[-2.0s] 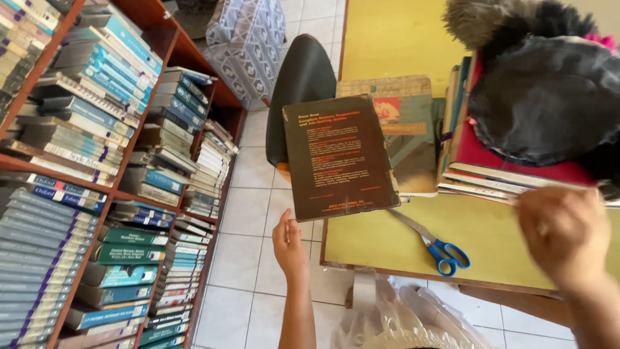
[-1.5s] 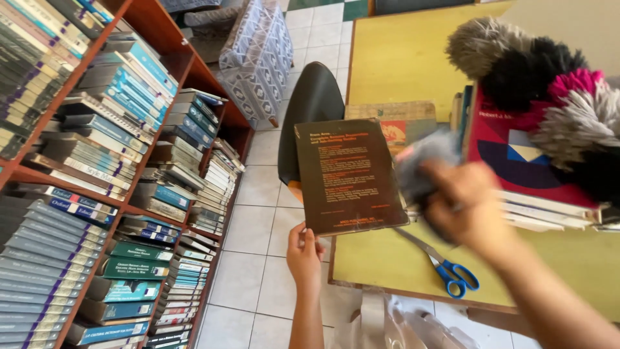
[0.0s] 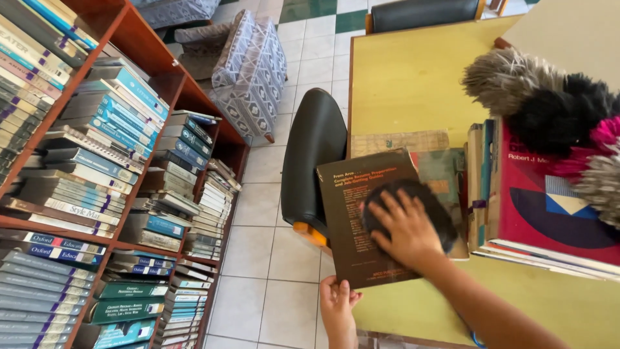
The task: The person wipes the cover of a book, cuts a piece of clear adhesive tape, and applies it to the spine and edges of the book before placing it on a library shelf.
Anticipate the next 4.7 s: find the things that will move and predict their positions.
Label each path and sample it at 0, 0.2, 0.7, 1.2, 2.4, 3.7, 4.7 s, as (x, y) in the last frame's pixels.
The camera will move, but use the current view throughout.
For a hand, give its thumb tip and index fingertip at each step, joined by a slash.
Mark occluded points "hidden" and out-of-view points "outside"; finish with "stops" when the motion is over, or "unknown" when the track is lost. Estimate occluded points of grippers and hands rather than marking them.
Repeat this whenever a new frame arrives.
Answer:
brown book with orange text: (373, 219) (381, 217) (382, 216) (376, 216) (374, 216) (407, 235) (406, 230)
round black wiping pad: (409, 217) (421, 186) (346, 225) (389, 248) (436, 250) (549, 181) (549, 181)
left hand: (344, 280)/(342, 279) (343, 280)/(344, 280) (316, 283)/(339, 275) (337, 280)/(335, 278) (344, 276)/(342, 275) (404, 309)/(390, 312) (353, 338)/(353, 334)
right hand: (371, 232)/(371, 203) (383, 183)/(388, 160) (310, 238)/(313, 206) (352, 265)/(352, 234) (408, 265)/(406, 235) (492, 304)/(487, 296) (504, 337)/(491, 333)

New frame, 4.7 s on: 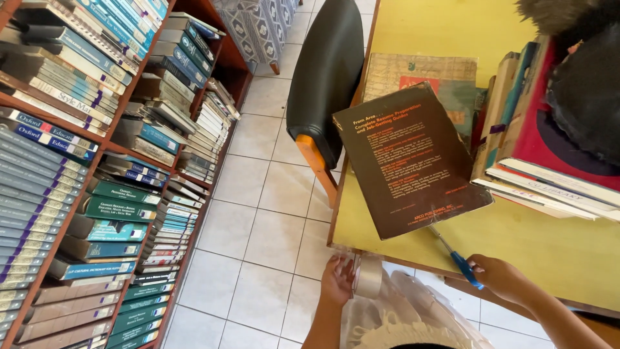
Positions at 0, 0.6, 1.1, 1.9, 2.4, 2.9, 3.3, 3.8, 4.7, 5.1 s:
brown book with orange text: (412, 160) (412, 160) (412, 160) (412, 160) (412, 160) (407, 173) (385, 162) (363, 124) (359, 128) (359, 128)
blue-handled scissors: (455, 256) (429, 300) (396, 314) (401, 300) (429, 249) (361, 302) stops
piece of clear tape: (343, 266) (342, 277) (334, 297) (320, 315) (319, 229) (305, 245) (291, 248) (297, 247) (321, 215) (333, 153)
left hand: (338, 258)/(338, 256) (337, 279)/(331, 279) (333, 300)/(333, 301) (319, 316)/(316, 313) (328, 230)/(318, 224) (313, 244)/(303, 237) (297, 244)/(286, 239) (303, 244)/(294, 238) (310, 217)/(306, 200) (306, 188)/(299, 175)
right hand: (478, 271)/(466, 268) (444, 313)/(438, 311) (421, 323)/(423, 328) (427, 304)/(419, 307) (442, 280)/(441, 250) (426, 236)/(418, 229) (451, 198)/(432, 191) (424, 140)/(420, 139) (332, 210)/(327, 209) (347, 157)/(342, 154)

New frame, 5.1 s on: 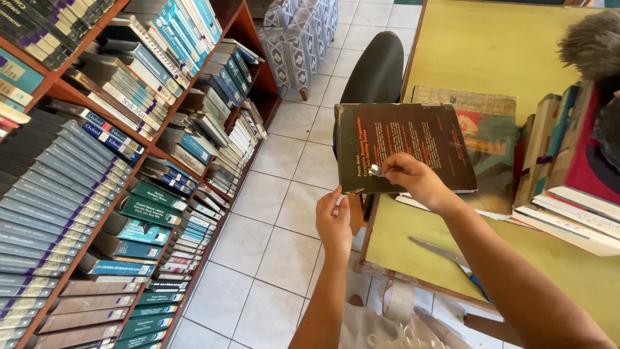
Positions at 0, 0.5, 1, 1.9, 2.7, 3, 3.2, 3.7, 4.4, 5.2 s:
brown book with orange text: (404, 147) (412, 143) (405, 148) (406, 150) (405, 150) (405, 151) (404, 150) (406, 148) (416, 142) (415, 141)
piece of clear tape: (375, 170) (378, 153) (354, 184) (355, 190) (354, 193) (351, 192) (351, 191) (351, 185) (357, 161) (358, 149)
left hand: (345, 201)/(339, 188) (351, 177)/(347, 168) (342, 179)/(348, 188) (351, 190)/(346, 199) (347, 197)/(344, 205) (347, 197)/(342, 205) (349, 197)/(343, 204) (349, 191)/(343, 197) (352, 166)/(346, 173) (354, 155)/(347, 156)
right hand: (388, 174)/(384, 171) (389, 158)/(383, 150) (363, 180)/(358, 184) (365, 184)/(362, 185) (364, 192)/(373, 184) (356, 194)/(371, 186) (362, 196)/(372, 184) (374, 192)/(372, 173) (383, 157)/(374, 157) (386, 147)/(376, 147)

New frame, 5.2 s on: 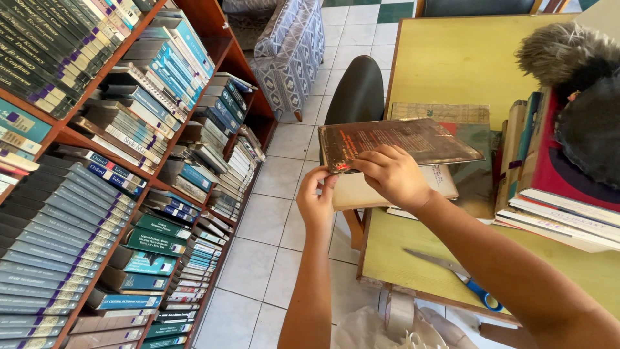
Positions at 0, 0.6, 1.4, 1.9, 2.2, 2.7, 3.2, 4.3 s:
blue-handled scissors: (460, 274) (460, 274) (460, 274) (460, 274) (460, 274) (460, 274) (457, 258) (451, 315)
left hand: (337, 174)/(330, 174) (336, 165)/(330, 166) (342, 161)/(341, 161) (338, 179)/(339, 176) (335, 204)/(337, 204) (297, 215)/(307, 211) (361, 305)/(358, 296) (368, 318)/(363, 315)
right hand: (365, 163)/(355, 164) (365, 161)/(356, 162) (349, 168)/(352, 157) (345, 175)/(354, 179) (363, 220)/(362, 202) (477, 270)/(467, 265) (493, 291)/(491, 283) (479, 326)/(483, 345)

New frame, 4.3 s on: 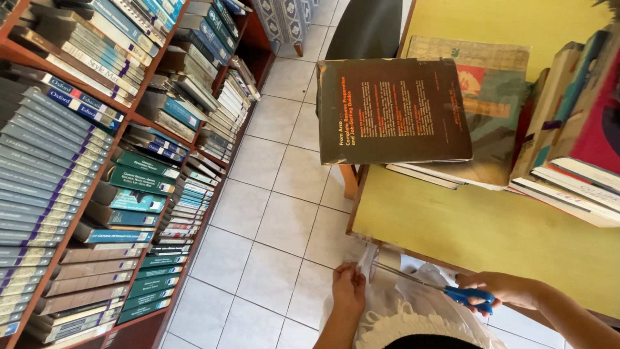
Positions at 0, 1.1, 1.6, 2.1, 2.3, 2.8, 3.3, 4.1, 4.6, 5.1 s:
brown book with orange text: (393, 111) (393, 111) (393, 111) (393, 111) (393, 111) (393, 111) (393, 111) (405, 106) (402, 107) (400, 110)
blue-handled scissors: (442, 289) (408, 287) (443, 244) (475, 240) stops
piece of clear tape: (362, 264) (348, 269) (328, 262) (369, 208) (381, 207) (366, 174) (376, 189) (394, 163) (370, 147) (353, 153)
left hand: (353, 269)/(348, 267) (346, 271)/(345, 273) (331, 261)/(328, 260) (376, 211)/(374, 212) (383, 207)/(377, 205) (365, 176)/(364, 179) (376, 188)/(373, 186) (335, 123)/(317, 115) (344, 131)/(328, 128) (357, 140)/(332, 132)
right hand: (462, 287)/(463, 304) (427, 295)/(429, 300) (459, 273)/(459, 253) (414, 235)/(412, 214) (387, 219)/(387, 217) (390, 206)/(391, 208) (378, 199)/(380, 196) (398, 168)/(396, 165) (368, 154)/(367, 159) (351, 157)/(355, 161)

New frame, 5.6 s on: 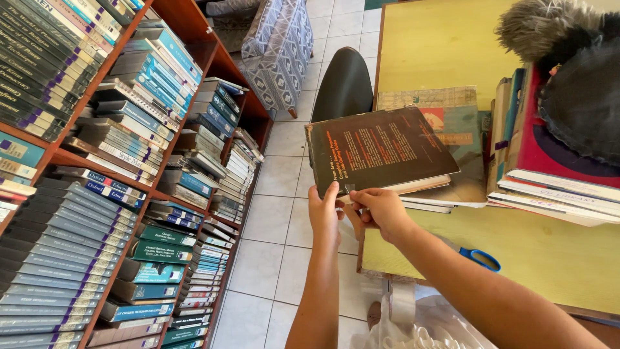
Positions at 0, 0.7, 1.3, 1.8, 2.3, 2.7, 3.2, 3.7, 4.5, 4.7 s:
left hand: (337, 182)/(330, 185) (347, 186)/(332, 186) (355, 186)/(334, 184) (354, 188)/(330, 184) (337, 177)/(325, 173) (334, 186)/(325, 181) (331, 187)/(324, 182) (323, 134)/(320, 131) (340, 112)/(339, 111) (326, 112)/(320, 109)
right hand: (352, 194)/(353, 198) (352, 193)/(354, 200) (348, 203)/(351, 200) (349, 208)/(348, 205) (348, 188)/(349, 187) (348, 191)/(354, 178) (359, 197)/(358, 185) (375, 146)/(367, 135) (358, 99)/(355, 95) (356, 90)/(353, 86)

